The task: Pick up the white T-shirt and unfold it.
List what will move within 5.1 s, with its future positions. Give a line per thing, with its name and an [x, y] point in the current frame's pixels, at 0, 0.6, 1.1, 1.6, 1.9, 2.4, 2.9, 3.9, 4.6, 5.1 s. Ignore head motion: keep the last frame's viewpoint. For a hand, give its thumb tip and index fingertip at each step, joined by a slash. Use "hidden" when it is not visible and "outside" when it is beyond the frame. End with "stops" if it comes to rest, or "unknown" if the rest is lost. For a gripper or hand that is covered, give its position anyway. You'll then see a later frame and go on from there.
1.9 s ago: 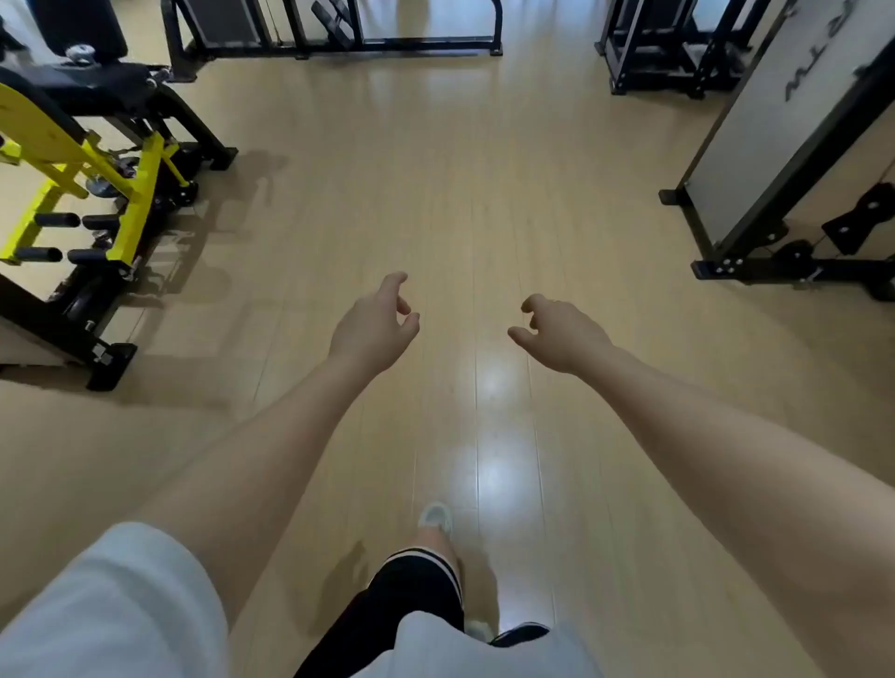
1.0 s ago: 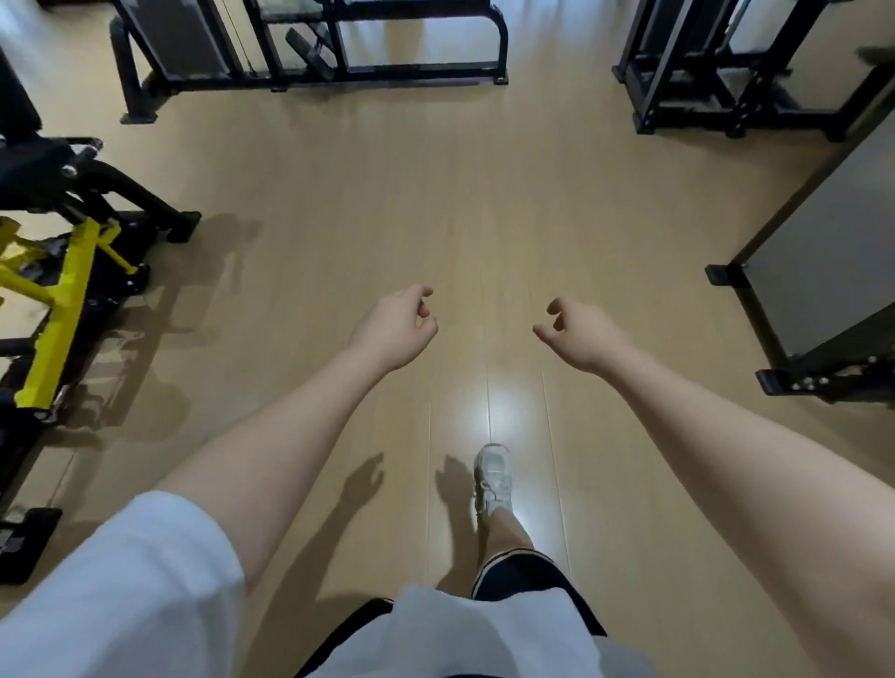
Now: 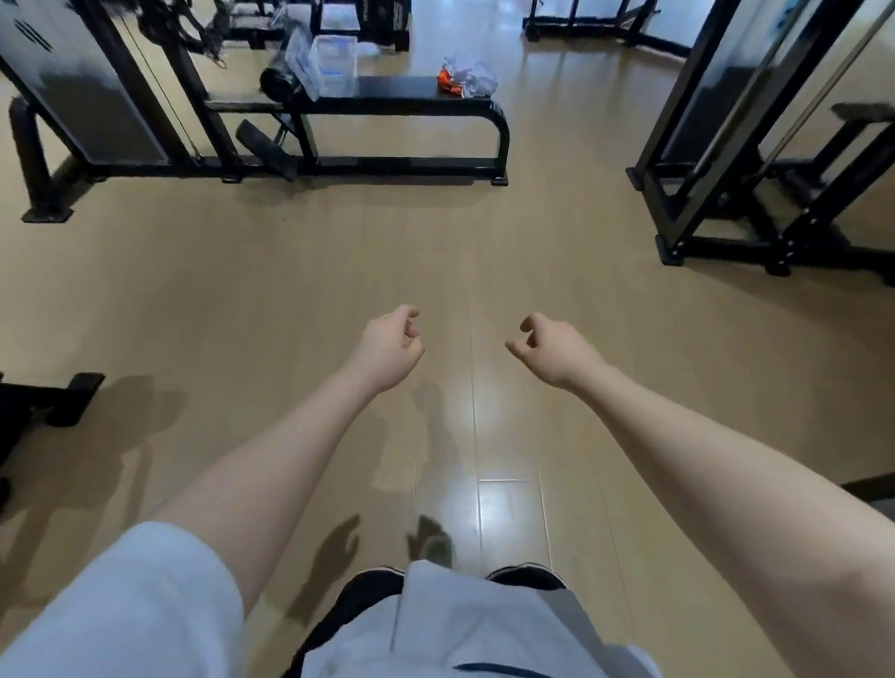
white sleeveless T-shirt: [473, 78] [473, 78] [473, 78] [473, 78] [473, 78] [473, 78] [466, 63] outside outside outside
left hand: [414, 336]/[415, 311] [431, 139]/[432, 132] [424, 41]/[424, 37] outside outside [449, 31]/[449, 36] [452, 36]/[455, 41] outside outside outside
right hand: [507, 337]/[524, 326] [486, 139]/[496, 140] [471, 49]/[480, 58] outside/[478, 1] outside [474, 43]/[473, 48] [476, 45]/[480, 35] outside outside outside

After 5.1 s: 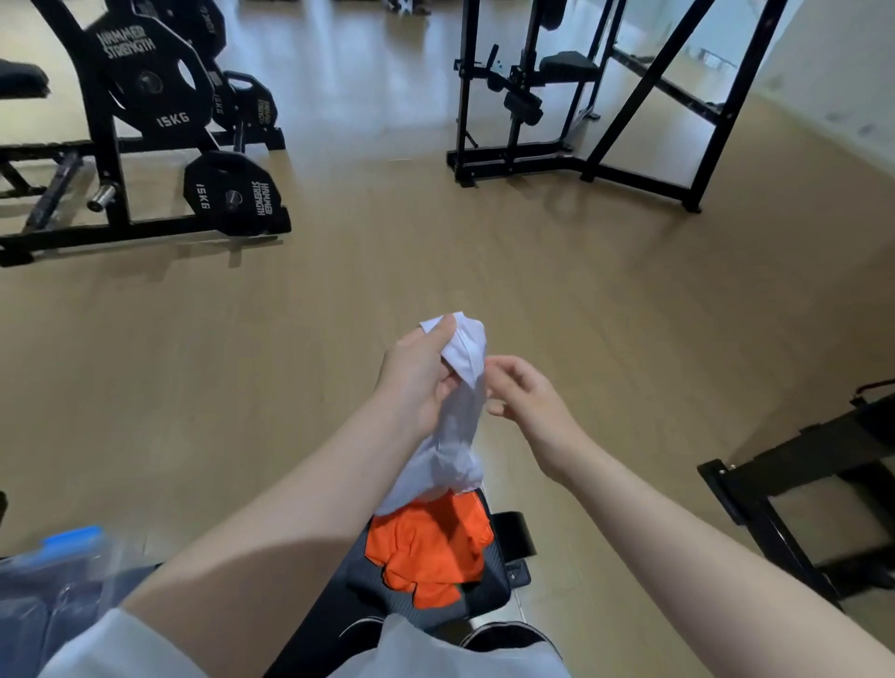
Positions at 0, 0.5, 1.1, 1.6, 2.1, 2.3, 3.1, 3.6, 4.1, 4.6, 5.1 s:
white sleeveless T-shirt: [447, 426] [485, 403] [606, 466] [631, 440] [667, 534] [642, 643] outside outside outside [628, 645] [645, 563]
left hand: [452, 322]/[464, 324] [468, 314]/[479, 304] [648, 351]/[652, 368] [729, 336]/[717, 344] [701, 555]/[717, 455] outside/[759, 610] outside outside outside [674, 671]/outside [663, 651]/[669, 668]
right hand: [479, 371]/[473, 368] [531, 372]/[527, 378] [643, 351]/[645, 342] [667, 370]/[671, 377] [688, 432]/[659, 426] [627, 535]/[611, 514] outside [669, 618]/[598, 573] [682, 618]/[656, 570] [697, 468]/[685, 461] [610, 372]/[614, 385]

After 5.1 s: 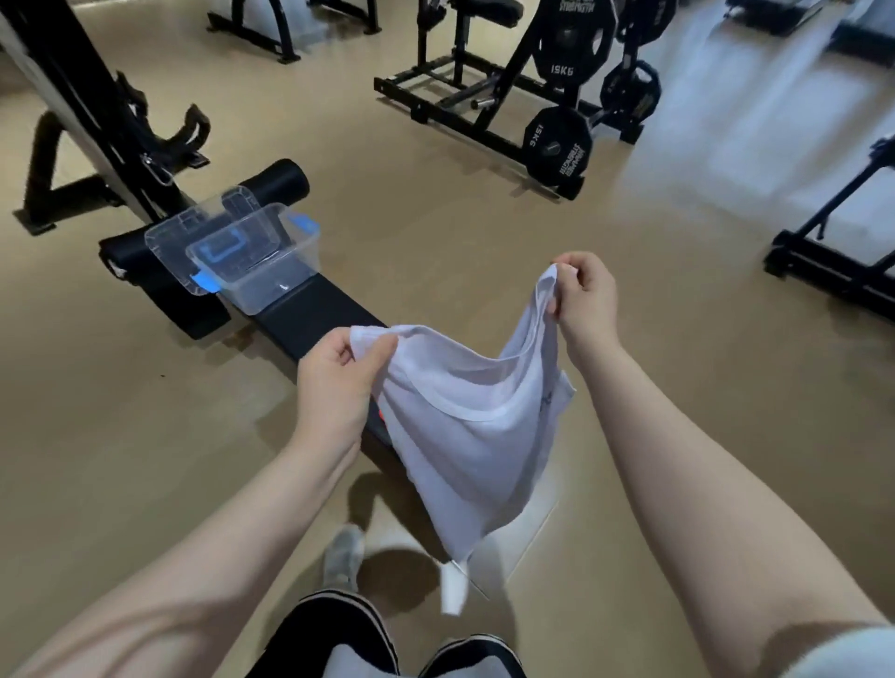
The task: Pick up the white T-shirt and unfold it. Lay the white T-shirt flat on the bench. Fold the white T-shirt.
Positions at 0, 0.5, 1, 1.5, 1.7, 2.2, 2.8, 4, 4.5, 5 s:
white sleeveless T-shirt: [473, 426] [387, 356] [366, 353] [369, 372] [373, 376] [373, 376] [398, 400] [386, 350] [354, 325] [350, 347]
left hand: [391, 336]/[386, 349] [293, 289]/[296, 294] [256, 293]/[258, 297] [279, 324]/[265, 321] [303, 343]/[286, 344] [368, 424]/[381, 437] [415, 469]/[427, 452] [337, 381]/[332, 376] [285, 323]/[291, 324] [275, 330]/[273, 334]
right hand: [564, 274]/[550, 269] [415, 238]/[407, 242] [347, 248]/[339, 248] [380, 297]/[368, 291] [410, 316]/[399, 310] [473, 372]/[467, 375] [486, 418]/[482, 421] [478, 296]/[472, 295] [405, 268]/[408, 270] [390, 293]/[387, 296]

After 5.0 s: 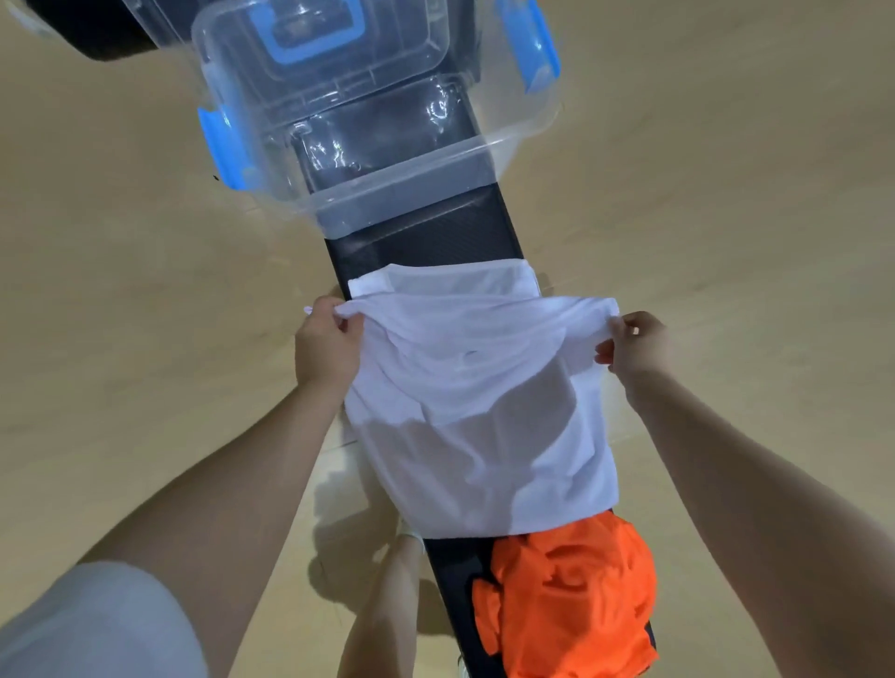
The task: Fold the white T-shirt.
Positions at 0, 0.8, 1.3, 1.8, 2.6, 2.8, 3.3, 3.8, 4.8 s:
white sleeveless T-shirt: [480, 405] [469, 396] [455, 385] [465, 364] [461, 345] [460, 353] [454, 351] [457, 354] [527, 349]
left hand: [354, 315]/[348, 313] [380, 279]/[375, 279] [347, 278]/[337, 275] [433, 315]/[432, 294] [423, 293]/[444, 267] [427, 312]/[424, 275] [437, 322]/[416, 277] [509, 350]/[513, 326] [604, 377]/[611, 354]
right hand: [617, 322]/[607, 330] [529, 278]/[529, 273] [520, 280]/[526, 276] [543, 256]/[548, 235] [569, 214]/[566, 237] [518, 243]/[527, 245] [552, 299]/[571, 307] [568, 417]/[574, 432] [632, 385]/[637, 354]

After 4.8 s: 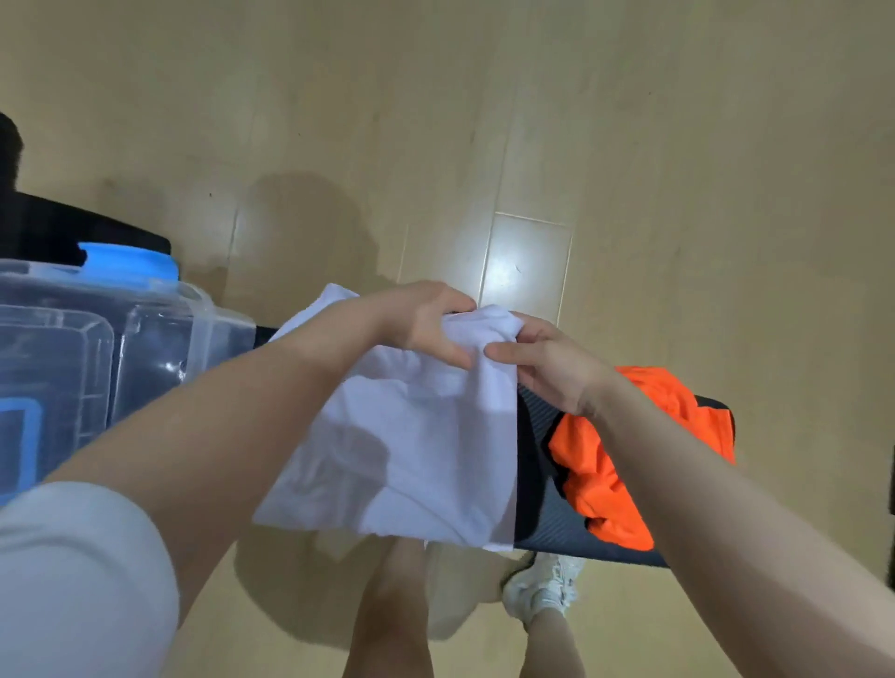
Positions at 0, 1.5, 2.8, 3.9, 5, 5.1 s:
white sleeveless T-shirt: [406, 426] [465, 454] [443, 624] [438, 594] [429, 418] [427, 416]
left hand: [469, 363]/[454, 342] [350, 484]/[366, 471] [270, 349]/[255, 374] [265, 663]/outside [298, 378]/[297, 376] [304, 382]/[290, 359]
right hand: [485, 352]/[463, 326] [575, 535]/[553, 525] [766, 389]/[770, 362] [616, 664]/[598, 661] [557, 382]/[559, 376] [554, 389]/[563, 374]

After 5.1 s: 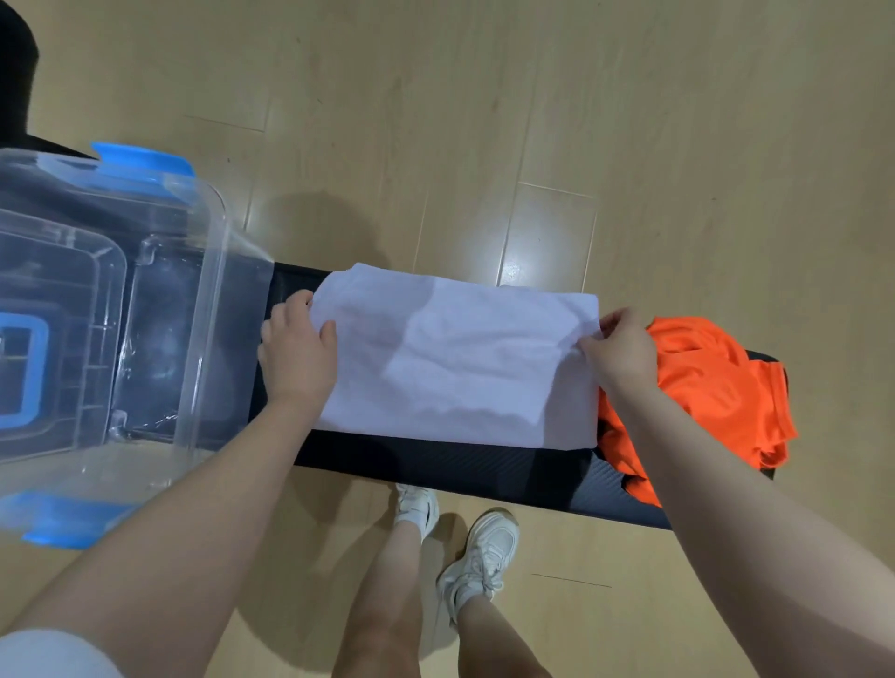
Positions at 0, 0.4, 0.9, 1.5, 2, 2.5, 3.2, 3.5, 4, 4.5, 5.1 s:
white sleeveless T-shirt: [454, 359] [461, 363] [448, 354] [448, 354] [436, 355] [477, 410] [460, 409] [458, 411] [406, 400] [446, 405] [475, 386]
left hand: [324, 319]/[310, 296] [391, 265]/[391, 277] [390, 264]/[383, 230] [418, 378]/[405, 304] [459, 406]/[440, 352] [500, 460]/[438, 406] [351, 386]/[302, 358] [339, 384]/[316, 397] [279, 396]/[281, 413] [415, 437]/[406, 429] [519, 459]/[514, 439]
right hand: [591, 338]/[599, 324] [585, 280]/[582, 275] [576, 276]/[595, 253] [562, 372]/[592, 333] [552, 405]/[558, 405] [557, 433]/[571, 422] [427, 333]/[440, 315] [410, 305]/[388, 267] [387, 275]/[380, 278] [499, 303]/[483, 310] [547, 333]/[537, 321]

